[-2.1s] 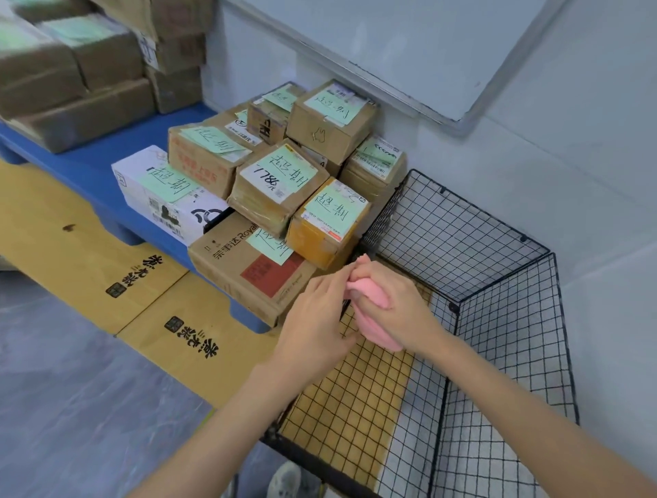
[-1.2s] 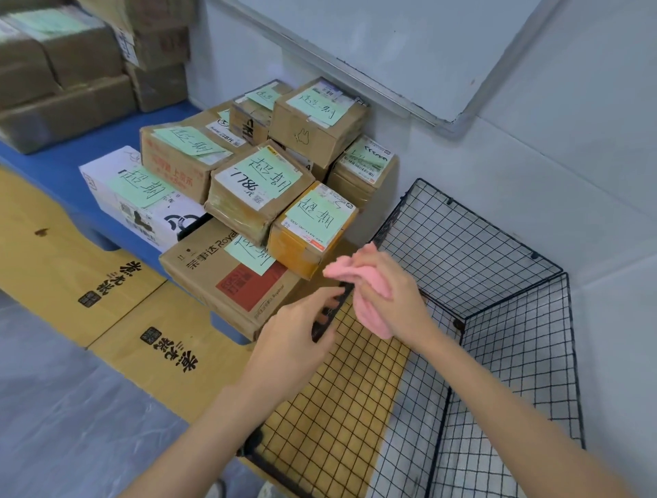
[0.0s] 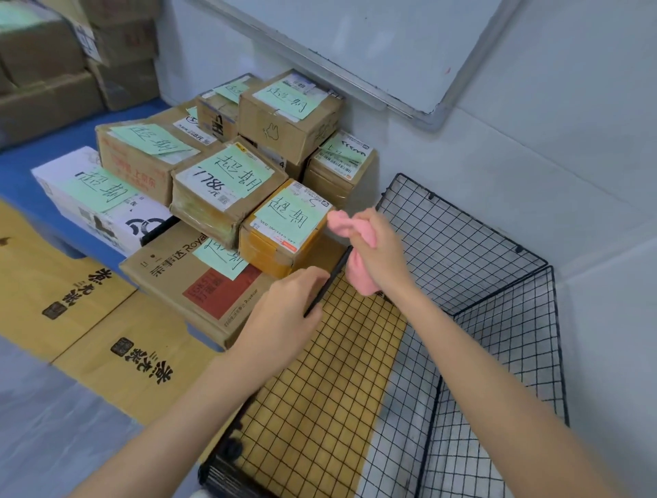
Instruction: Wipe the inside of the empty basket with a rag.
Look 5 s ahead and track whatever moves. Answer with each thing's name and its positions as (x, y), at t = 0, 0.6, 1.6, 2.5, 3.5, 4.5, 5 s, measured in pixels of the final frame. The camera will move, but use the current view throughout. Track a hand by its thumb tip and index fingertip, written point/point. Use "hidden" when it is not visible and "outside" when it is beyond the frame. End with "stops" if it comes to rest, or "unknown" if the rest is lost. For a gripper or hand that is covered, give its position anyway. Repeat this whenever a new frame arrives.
pink rag: (357, 246) (383, 200) (384, 196) (386, 200) (366, 232) (353, 249) (366, 228)
left hand: (322, 299)/(331, 272) (333, 277)/(343, 252) (333, 279)/(344, 252) (332, 279)/(344, 252) (331, 279)/(335, 279) stops
right hand: (350, 228)/(348, 225) (381, 179)/(378, 179) (381, 179)/(379, 179) (383, 183)/(382, 179) (360, 212)/(360, 204) (346, 229)/(347, 228) (364, 210)/(366, 203)

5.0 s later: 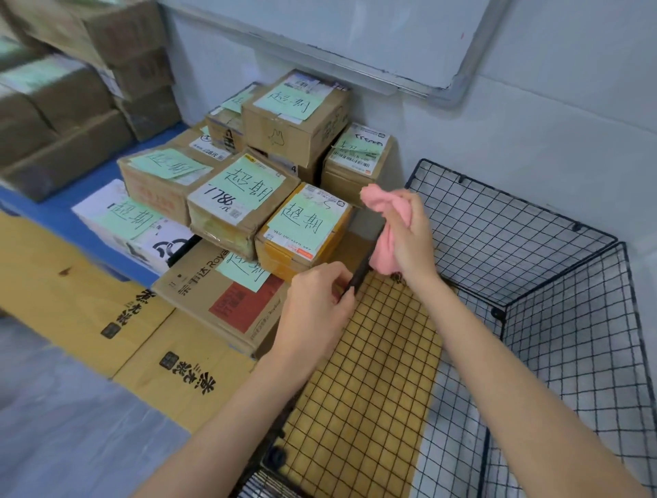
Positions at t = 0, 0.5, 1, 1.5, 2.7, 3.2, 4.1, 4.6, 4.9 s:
pink rag: (388, 224) (373, 275) (403, 209) (405, 214) (409, 202) (388, 243) (376, 267) (371, 274) (354, 305)
left hand: (352, 285)/(356, 285) (353, 287)/(369, 257) (353, 287)/(368, 260) (354, 287)/(380, 262) (352, 287)/(371, 261) stops
right hand: (384, 205)/(385, 197) (385, 248)/(365, 258) (403, 203)/(411, 194) (409, 209)/(414, 198) (405, 207)/(413, 195) (392, 238)/(395, 231) (379, 260)/(381, 252) (369, 270)/(368, 263) (351, 303)/(358, 288)

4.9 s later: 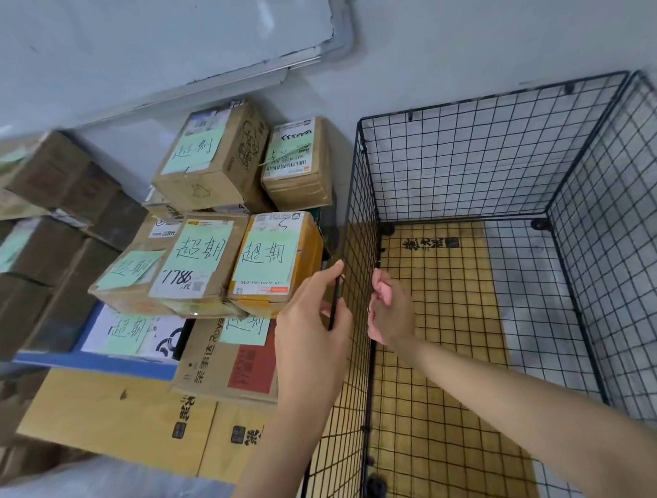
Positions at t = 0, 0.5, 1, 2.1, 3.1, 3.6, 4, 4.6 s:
pink rag: (379, 298) (367, 265) (377, 316) (367, 331) (373, 380) (360, 403) (374, 405) (358, 471)
right hand: (374, 297)/(373, 279) (353, 269)/(364, 245) (372, 312)/(372, 288) (352, 331)/(358, 299) (365, 372)/(367, 349) (349, 390)/(352, 365) (368, 403)/(370, 373) (343, 464)/(342, 430)

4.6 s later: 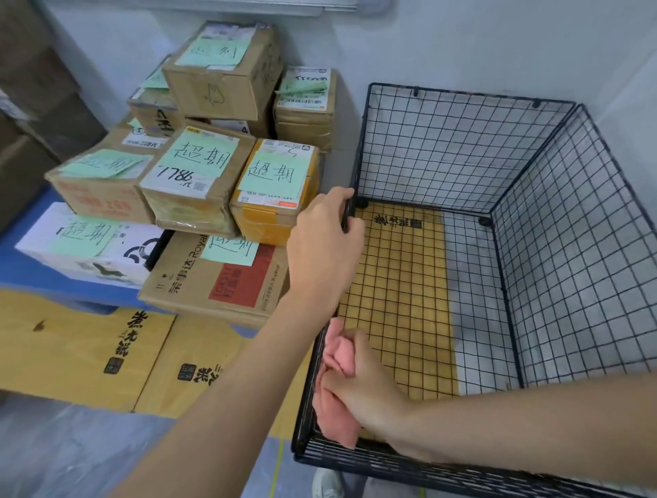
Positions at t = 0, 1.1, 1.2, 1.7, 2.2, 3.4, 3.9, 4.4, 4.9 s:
pink rag: (336, 378) (351, 340) (365, 303) (449, 165) (446, 124) (369, 87) (384, 91) (399, 94) (423, 100)
left hand: (351, 212)/(353, 184) (350, 210)/(350, 183) (349, 211)/(349, 182) (378, 162)/(369, 125) (366, 158)/(364, 117) (365, 166)/(361, 118) (367, 166)/(362, 117) (369, 162)/(361, 117) (372, 162)/(360, 117)
right hand: (322, 372)/(325, 343) (331, 330)/(343, 301) (351, 290)/(363, 268) (439, 151)/(460, 140) (432, 120)/(451, 97) (376, 114)/(369, 79) (391, 117)/(390, 81) (403, 92)/(403, 56) (428, 113)/(427, 68)

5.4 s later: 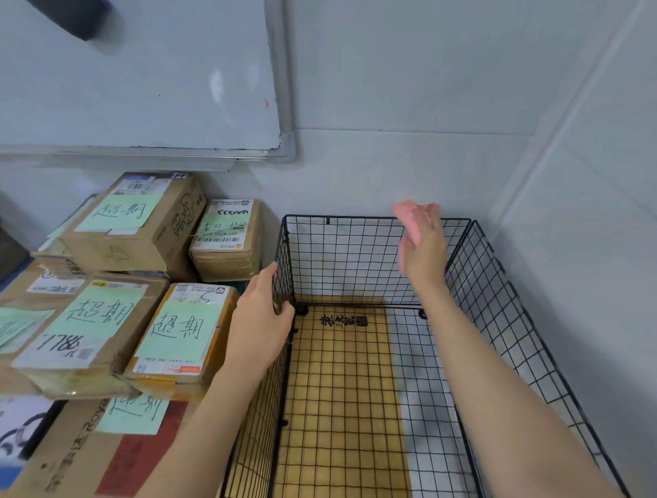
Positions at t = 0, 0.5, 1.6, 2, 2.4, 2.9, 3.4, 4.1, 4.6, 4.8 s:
pink rag: (410, 227) (404, 223) (340, 225) (387, 229) (443, 226) (366, 212) (320, 274) (300, 281) (316, 263) (331, 244)
left hand: (286, 298)/(273, 255) (285, 299)/(275, 257) (287, 300)/(273, 256) (287, 299)/(274, 257) (289, 298)/(274, 255) (290, 298)/(274, 256) (294, 295)/(278, 253) (295, 288)/(280, 255) (295, 295)/(279, 255) (297, 294)/(275, 253)
right hand: (414, 237)/(412, 205) (407, 238)/(402, 205) (342, 241)/(327, 206) (389, 235)/(386, 200) (444, 238)/(448, 201) (366, 232)/(367, 194) (321, 293)/(315, 260) (297, 300)/(294, 270) (311, 274)/(321, 243) (324, 259)/(333, 229)

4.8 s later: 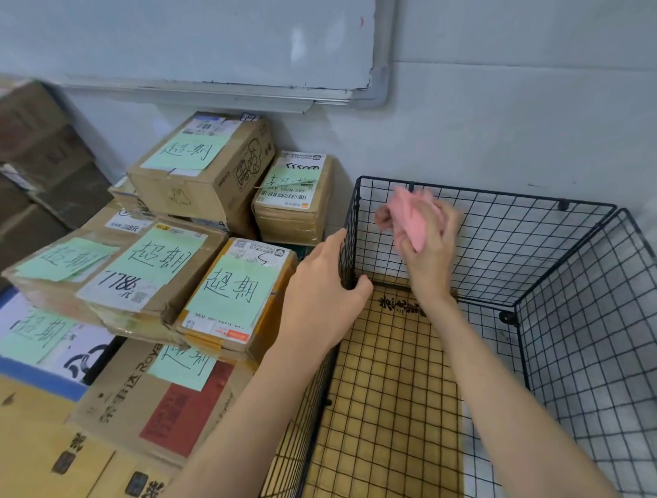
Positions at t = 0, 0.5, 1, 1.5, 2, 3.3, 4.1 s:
pink rag: (409, 218) (399, 293) (448, 211) (428, 294) (515, 210) (478, 312) (461, 324)
right hand: (397, 234)/(415, 199) (401, 305)/(405, 280) (439, 223)/(457, 196) (427, 303)/(433, 278) (501, 218)/(542, 196) (461, 327)/(481, 312) (461, 346)/(472, 323)

